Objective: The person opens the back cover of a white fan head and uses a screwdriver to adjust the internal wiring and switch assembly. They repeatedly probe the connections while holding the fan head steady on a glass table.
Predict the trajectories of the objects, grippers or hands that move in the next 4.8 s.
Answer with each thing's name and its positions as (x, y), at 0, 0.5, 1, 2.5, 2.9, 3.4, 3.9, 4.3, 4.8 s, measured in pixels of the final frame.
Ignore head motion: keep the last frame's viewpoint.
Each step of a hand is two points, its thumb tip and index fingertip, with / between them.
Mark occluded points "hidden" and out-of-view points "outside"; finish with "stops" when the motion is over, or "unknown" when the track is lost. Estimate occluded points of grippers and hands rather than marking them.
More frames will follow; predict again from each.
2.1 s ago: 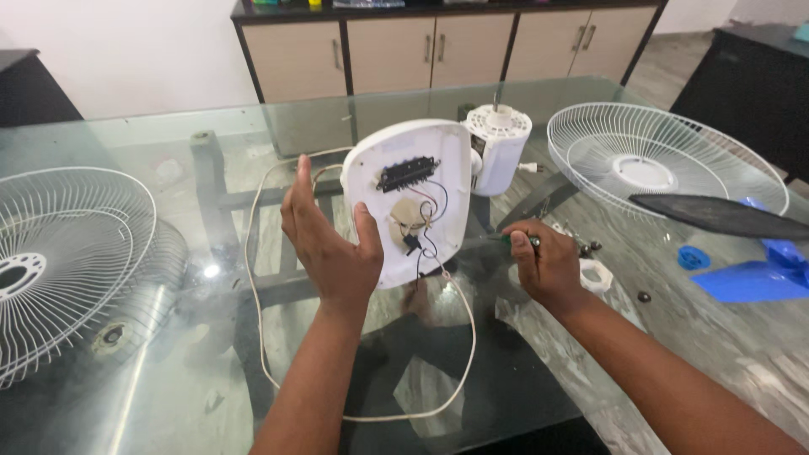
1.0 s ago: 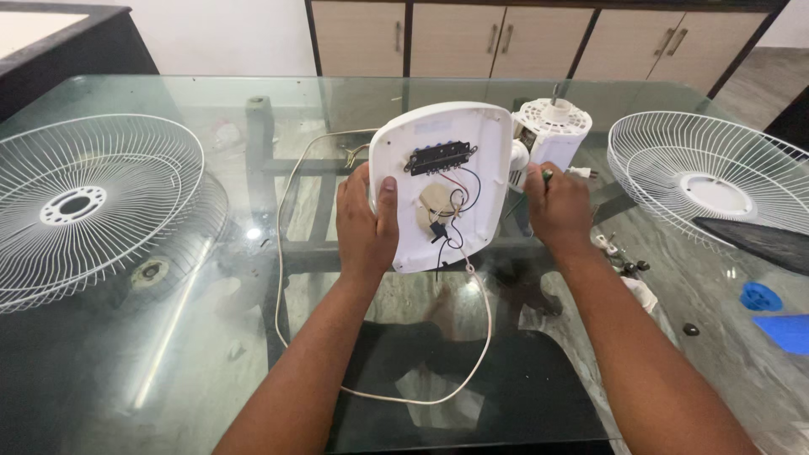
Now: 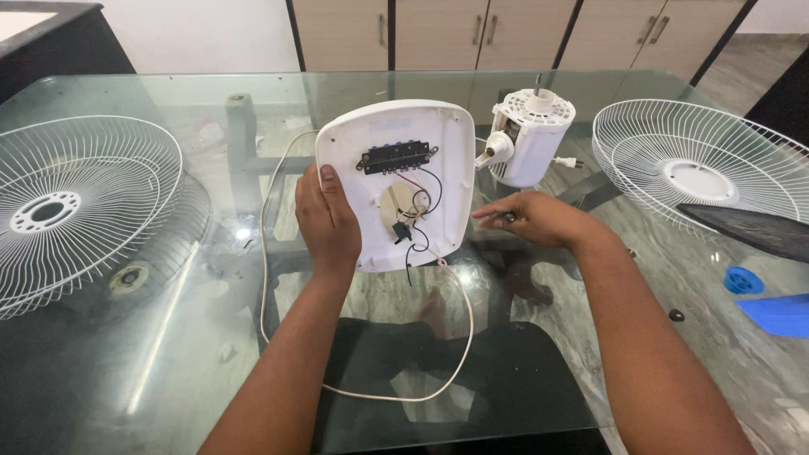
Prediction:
white plastic fan base with switch and wiring: (397, 186) (395, 183) (413, 190) (420, 195) stops
green-handled screwdriver: (507, 217) (524, 189) (524, 158) (432, 218) (433, 219) (438, 216) (447, 207) stops
left hand: (326, 166)/(339, 172) (327, 168)/(340, 170) (358, 167)/(362, 175) (365, 182)/(384, 182) (365, 182)/(385, 181) (377, 213)/(383, 190) stops
right hand: (498, 227)/(475, 215) (503, 195)/(496, 192) (560, 161)/(527, 155) (420, 219)/(426, 202) (419, 224)/(426, 207) (422, 218)/(425, 202) (440, 212)/(446, 186) (438, 210)/(457, 209) (435, 212)/(446, 198)

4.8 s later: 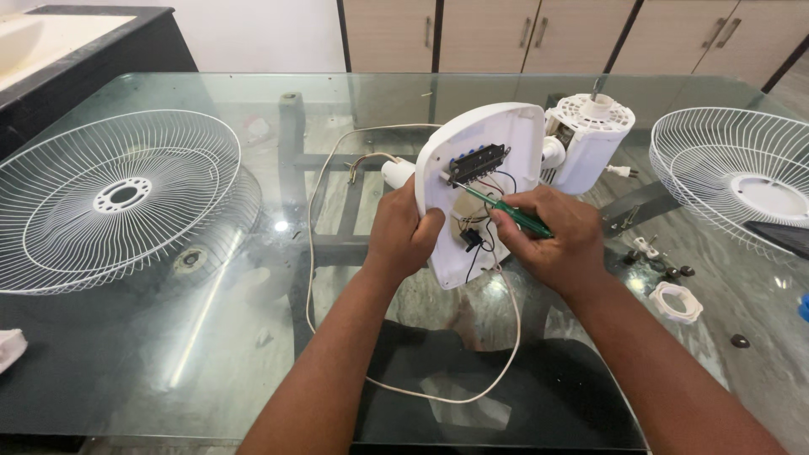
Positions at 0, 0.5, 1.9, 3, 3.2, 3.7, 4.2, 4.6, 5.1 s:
green-handled screwdriver: (503, 207) (502, 214) (508, 198) (503, 198) (508, 199) (493, 192) (503, 201) (488, 197) (501, 200)
left hand: (432, 211)/(439, 186) (435, 209)/(440, 187) (453, 215)/(444, 171) (456, 218)/(446, 165) (456, 219)/(446, 166) (451, 214)/(441, 163) (447, 219)/(446, 170) stops
right hand: (495, 217)/(507, 203) (494, 213)/(497, 201) (510, 212)/(505, 191) (505, 213)/(507, 193) (503, 208)/(509, 192) (492, 199)/(496, 191) (491, 212)/(498, 195) (484, 204)/(496, 204) (486, 206)/(498, 196)

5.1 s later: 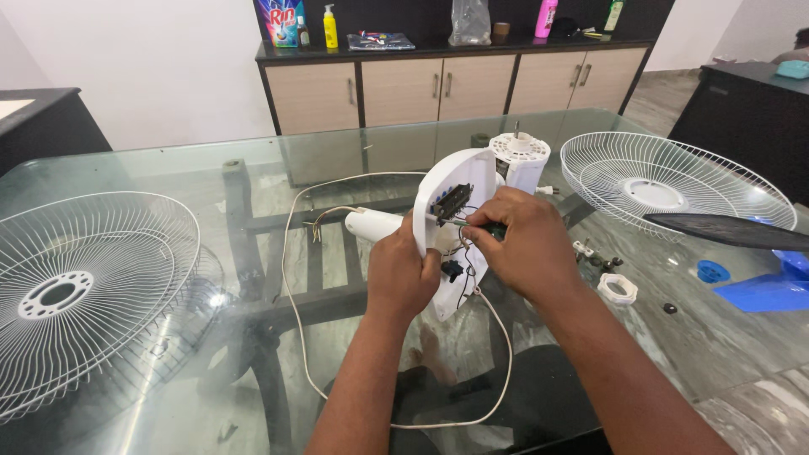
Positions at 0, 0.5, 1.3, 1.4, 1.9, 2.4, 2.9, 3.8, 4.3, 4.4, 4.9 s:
green-handled screwdriver: (478, 226) (476, 229) (476, 231) (474, 232) (480, 234) (484, 234) (496, 226) (456, 230) (453, 225) (455, 226) (458, 231)
left hand: (432, 250)/(421, 208) (434, 226)/(429, 224) (434, 227)/(431, 227) (433, 225)/(430, 230) (433, 226)/(431, 227) (434, 229)/(431, 227) (435, 228)/(431, 226) (434, 233)/(431, 227) stops
right hand: (467, 234)/(474, 224) (469, 233)/(469, 222) (469, 233)/(475, 221) (466, 241)/(471, 225) (471, 228)/(479, 213) (472, 238)/(481, 223) (471, 233)/(481, 217) (445, 230)/(453, 221) (444, 228)/(455, 218) (444, 229)/(455, 220) (448, 230)/(450, 214)

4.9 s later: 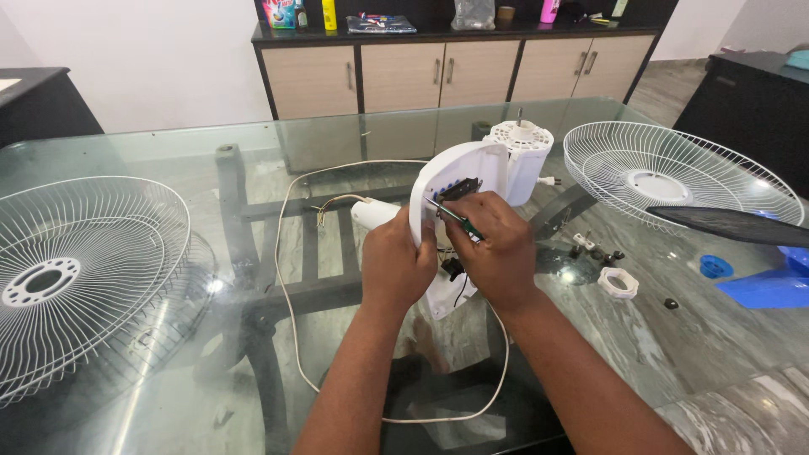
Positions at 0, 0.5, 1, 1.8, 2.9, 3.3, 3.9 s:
green-handled screwdriver: (458, 219) (458, 219) (566, 193) (552, 224) (587, 214) (566, 146) (544, 177)
left hand: (429, 222)/(426, 215) (427, 222)/(426, 218) (421, 222)/(416, 218) (411, 214)/(404, 210) (413, 214)/(398, 178) (366, 202)/(365, 162) (483, 133)/(449, 91)
right hand: (447, 217)/(449, 201) (450, 220)/(454, 210) (552, 196)/(555, 185) (550, 234)/(551, 225) (592, 194)/(584, 189) (555, 151)/(565, 138) (529, 173)/(538, 159)

